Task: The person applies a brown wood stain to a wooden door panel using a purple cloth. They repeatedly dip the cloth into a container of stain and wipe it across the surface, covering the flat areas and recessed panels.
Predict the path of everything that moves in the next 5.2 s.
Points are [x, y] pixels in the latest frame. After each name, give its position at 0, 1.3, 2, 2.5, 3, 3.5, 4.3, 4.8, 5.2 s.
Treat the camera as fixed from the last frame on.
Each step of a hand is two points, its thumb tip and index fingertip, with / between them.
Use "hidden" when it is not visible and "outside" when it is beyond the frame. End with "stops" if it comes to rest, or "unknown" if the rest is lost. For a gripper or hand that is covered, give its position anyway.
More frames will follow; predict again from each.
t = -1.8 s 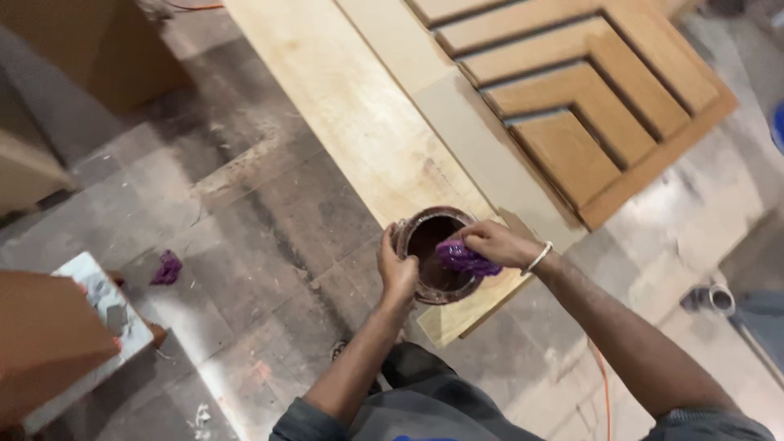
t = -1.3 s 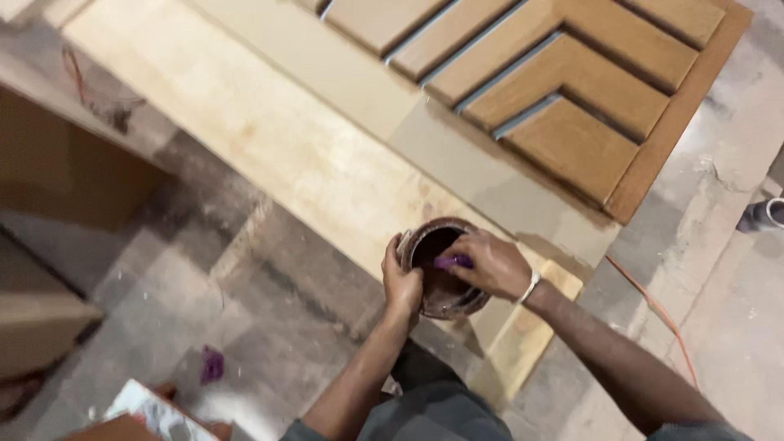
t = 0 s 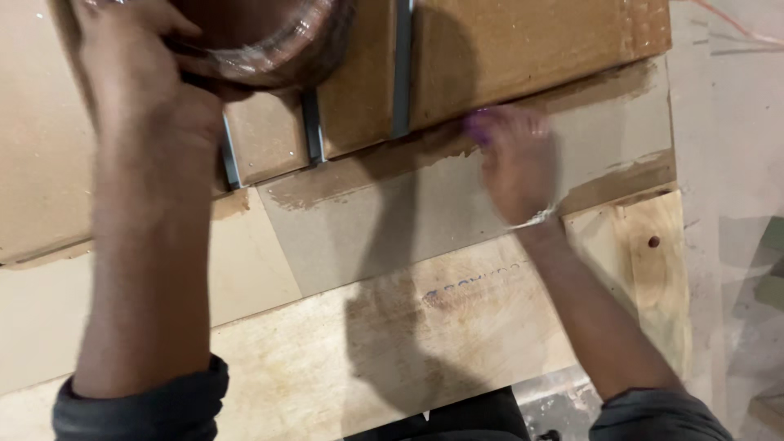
brown stain can: [260, 33] [289, 46] [289, 46] [289, 46] [289, 46] hidden hidden hidden hidden
purple cloth: [483, 125] [645, 67] [671, 154] [522, 201] [606, 324] [630, 328] [619, 358] [643, 395] [600, 216]
left hand: [179, 33]/outside [211, 161]/[196, 162] [477, 222]/[473, 190] [457, 242]/[454, 207] [505, 274]/[512, 238] [508, 274]/[514, 238] [513, 272]/[510, 236] [509, 270]/[508, 236] [506, 272]/[509, 236]
right hand: [483, 147]/[475, 122] [644, 95]/[635, 69] [689, 183]/[662, 154] [534, 231]/[524, 196] [594, 331]/[597, 307] [611, 332]/[625, 308] [602, 374]/[615, 348] [622, 391]/[646, 381] [602, 229]/[624, 218]

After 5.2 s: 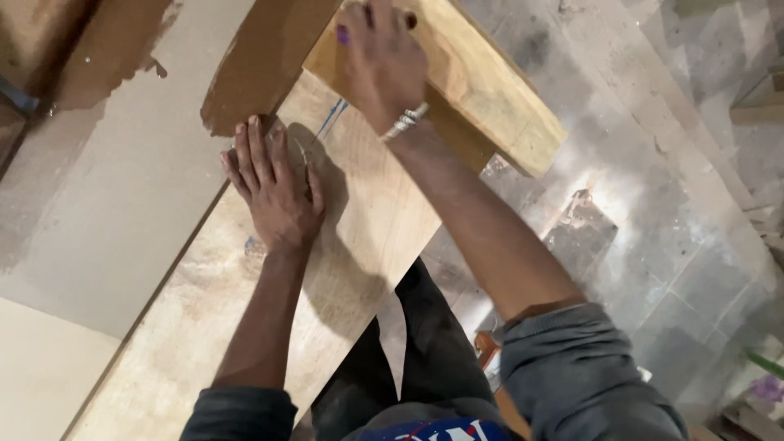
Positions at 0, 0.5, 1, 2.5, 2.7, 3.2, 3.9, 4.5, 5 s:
purple cloth: [344, 34] [577, 192] [399, 15] [473, 76] outside [511, 51] [174, 215] [141, 62] outside
left hand: [307, 165]/[275, 127] [304, 159]/[271, 124] [303, 158]/[263, 125] [358, 120]/[315, 95] [353, 118]/[310, 93] [363, 118]/[314, 94] [170, 309]/[109, 329] [10, 340]/outside outside
right hand: [364, 48]/[362, 17] [561, 194]/[583, 175] [407, 58]/[385, 11] [489, 76]/[462, 76] outside [511, 45]/[492, 28] [172, 280]/[131, 234] [154, 64]/[77, 24] outside

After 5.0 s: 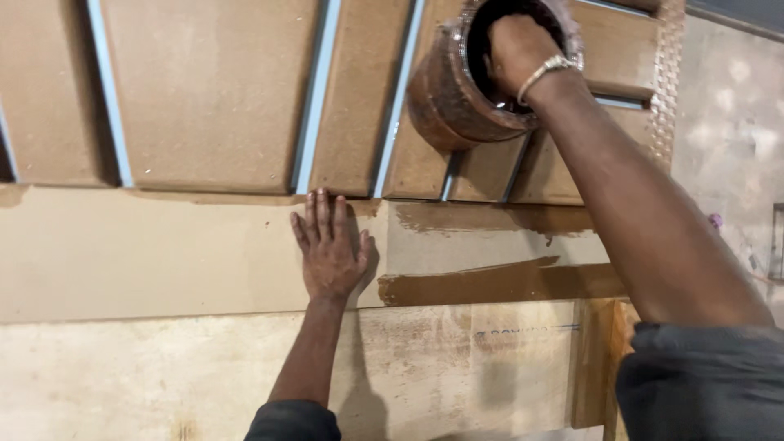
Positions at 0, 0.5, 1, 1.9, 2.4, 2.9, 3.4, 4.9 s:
purple cloth: [566, 179] [540, 61] [422, 216] [445, 218] [422, 213] [483, 213] [453, 216] [560, 217]
left hand: [364, 232]/[337, 195] [365, 236]/[338, 200] [339, 232]/[308, 201] [271, 244]/[244, 205] [274, 243]/[249, 204] [273, 239]/[249, 203] [343, 255]/[335, 220] [364, 239]/[348, 210]
right hand: [494, 59]/[493, 49] [560, 55]/[531, 27] [423, 216]/[422, 179] [436, 231]/[432, 210] [413, 226]/[411, 208] [476, 220]/[479, 208] [445, 235]/[444, 218] [574, 238]/[571, 217]

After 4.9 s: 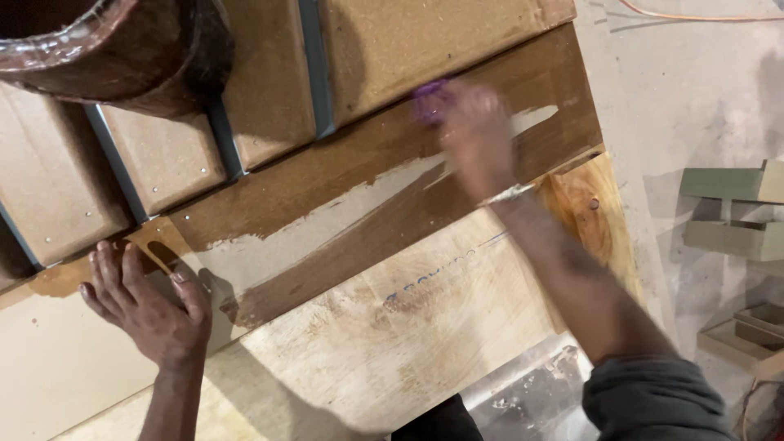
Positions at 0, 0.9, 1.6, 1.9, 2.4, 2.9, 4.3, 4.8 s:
purple cloth: [431, 102] [593, 15] [137, 249] outside outside outside [591, 63] [34, 333]
left hand: [173, 267]/[131, 244] [175, 269]/[133, 247] [69, 371]/[19, 349] outside outside outside [31, 427]/outside outside
right hand: [461, 118]/[444, 93] [602, 44]/[591, 16] [167, 286]/[110, 259] outside outside outside [587, 94]/[589, 51] [67, 365]/outside

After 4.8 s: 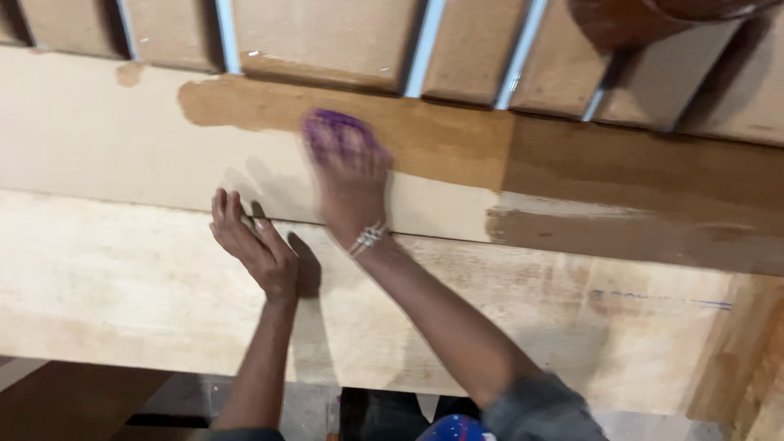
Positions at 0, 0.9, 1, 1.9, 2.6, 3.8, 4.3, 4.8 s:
purple cloth: [337, 134] outside outside outside [519, 204] [538, 220] [243, 191] outside
left hand: [259, 218]/[233, 194] [445, 230]/[436, 191] [446, 231]/[436, 190] [449, 227]/[433, 185] [397, 238]/[383, 198] [183, 218]/[162, 181] [143, 211]/[100, 185] [438, 283]/[442, 248]
right hand: [333, 173]/[309, 125] outside outside outside [532, 196]/[540, 166] [514, 250]/[518, 205] [262, 233]/[233, 198] [765, 253]/outside

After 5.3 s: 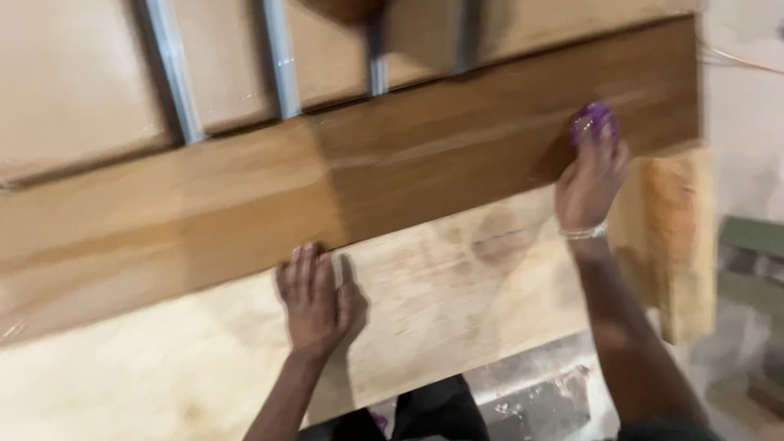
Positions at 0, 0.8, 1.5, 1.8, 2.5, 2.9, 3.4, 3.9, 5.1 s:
purple cloth: [593, 125] [41, 268] [674, 56] [223, 180] [333, 134] [703, 35] [623, 220] [632, 161] [610, 200]
left hand: [341, 289]/[321, 256] [114, 364]/[50, 364] [294, 271]/[264, 245] [224, 309]/[177, 292] [289, 300]/[259, 267] [384, 264]/[374, 229] [384, 261]/[369, 228] stops
right hand: [574, 165]/[581, 126] [89, 287]/[25, 274] [659, 107]/[676, 75] [247, 215]/[202, 185] [361, 161]/[317, 141] [696, 74]/[693, 34] [608, 255]/[617, 217] [617, 191]/[631, 161] [602, 199]/[630, 193]

